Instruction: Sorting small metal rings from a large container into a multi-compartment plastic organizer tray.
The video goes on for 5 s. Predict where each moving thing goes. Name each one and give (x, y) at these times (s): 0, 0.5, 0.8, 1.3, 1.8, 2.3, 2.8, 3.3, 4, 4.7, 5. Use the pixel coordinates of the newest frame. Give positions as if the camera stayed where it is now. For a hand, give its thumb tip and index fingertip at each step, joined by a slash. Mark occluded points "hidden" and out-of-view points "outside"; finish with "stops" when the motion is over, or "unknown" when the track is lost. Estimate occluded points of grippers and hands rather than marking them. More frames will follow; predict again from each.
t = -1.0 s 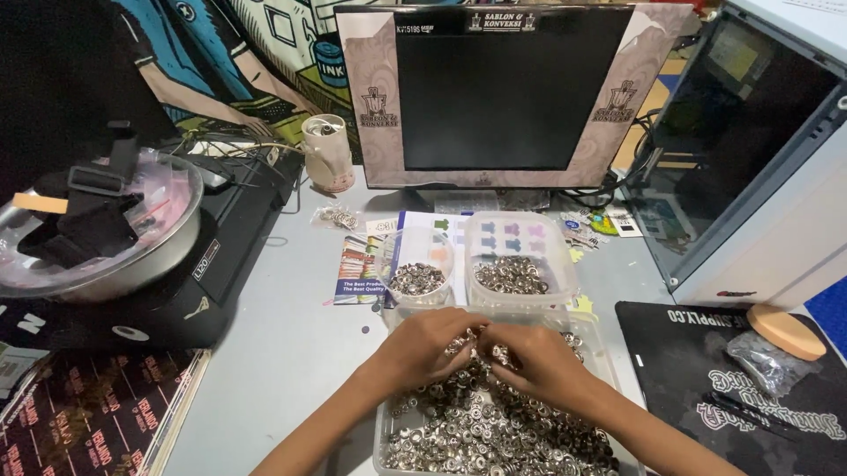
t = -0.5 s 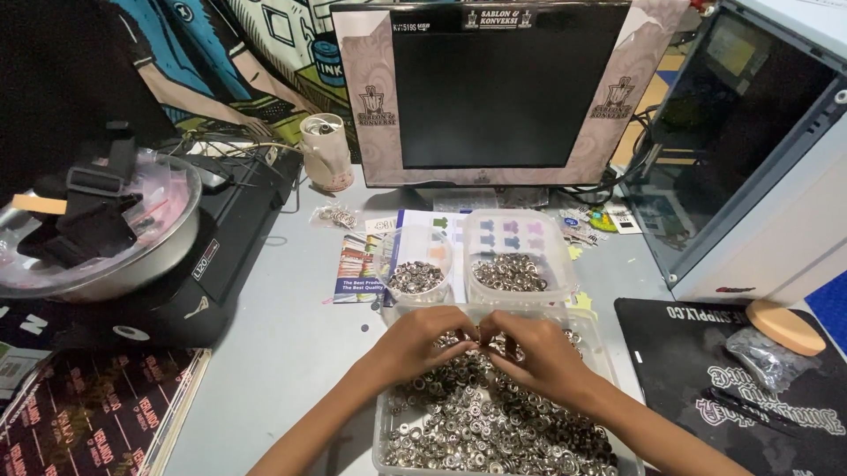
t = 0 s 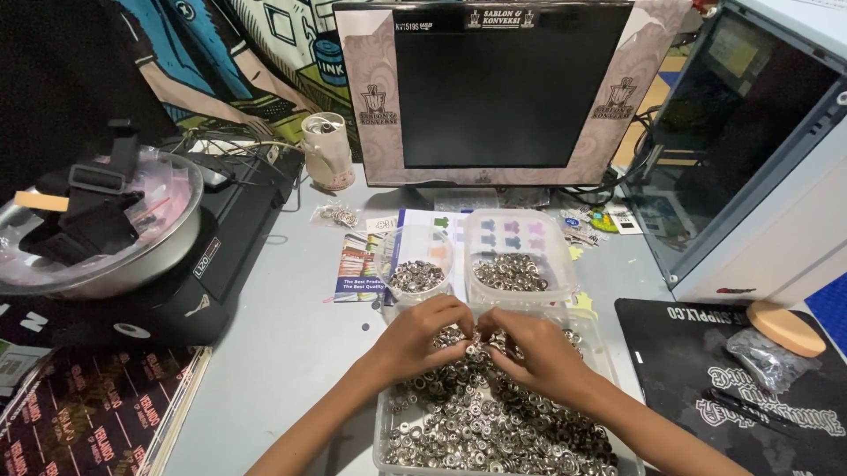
small silver metal ring: (475, 338) (470, 332) (468, 328) (463, 324) hidden hidden hidden hidden hidden hidden hidden
small silver metal ring: hidden hidden hidden hidden hidden hidden hidden (472, 411) (477, 329) (479, 337) (468, 319)
left hand: (468, 346)/(468, 335) (465, 344)/(471, 331) (456, 335)/(466, 327) (453, 331)/(464, 323) (442, 300)/(452, 291) (440, 296)/(444, 273) (441, 298)/(444, 274) (442, 297)/(445, 276) (469, 328)/(471, 323) (479, 347)/(478, 333) (469, 326)/(470, 320)
right hand: (491, 353)/(479, 336) (489, 355)/(475, 333) (488, 356)/(476, 335) (485, 358)/(474, 341) (484, 371)/(481, 367) (498, 384)/(478, 353) (559, 417)/(531, 391) (478, 425)/(465, 416) (489, 336)/(479, 332) (488, 345)/(482, 337) (488, 345)/(478, 332)

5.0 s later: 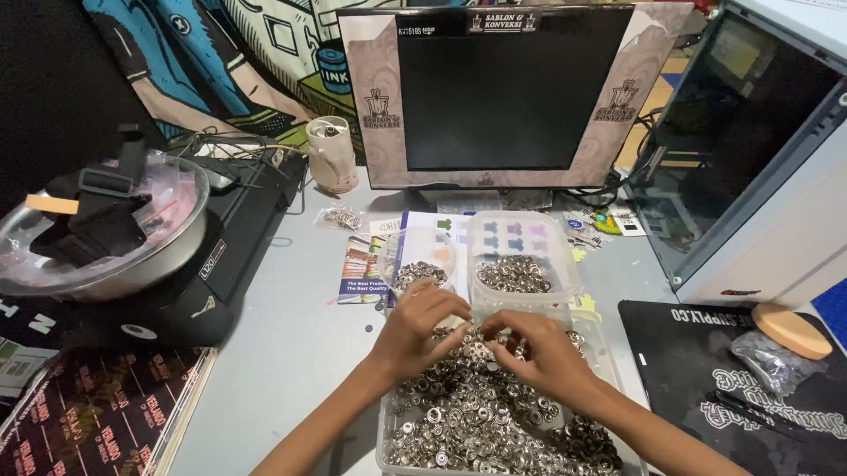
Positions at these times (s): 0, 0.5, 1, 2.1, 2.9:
left hand: (471, 328)/(472, 322) (403, 277)/(412, 246) (467, 340)/(478, 336) (477, 358)/(477, 352) (464, 342)/(470, 334)
right hand: (489, 348)/(479, 335) (482, 425)/(479, 409) (486, 364)/(475, 354) (487, 355)/(478, 350) (493, 345)/(473, 329)

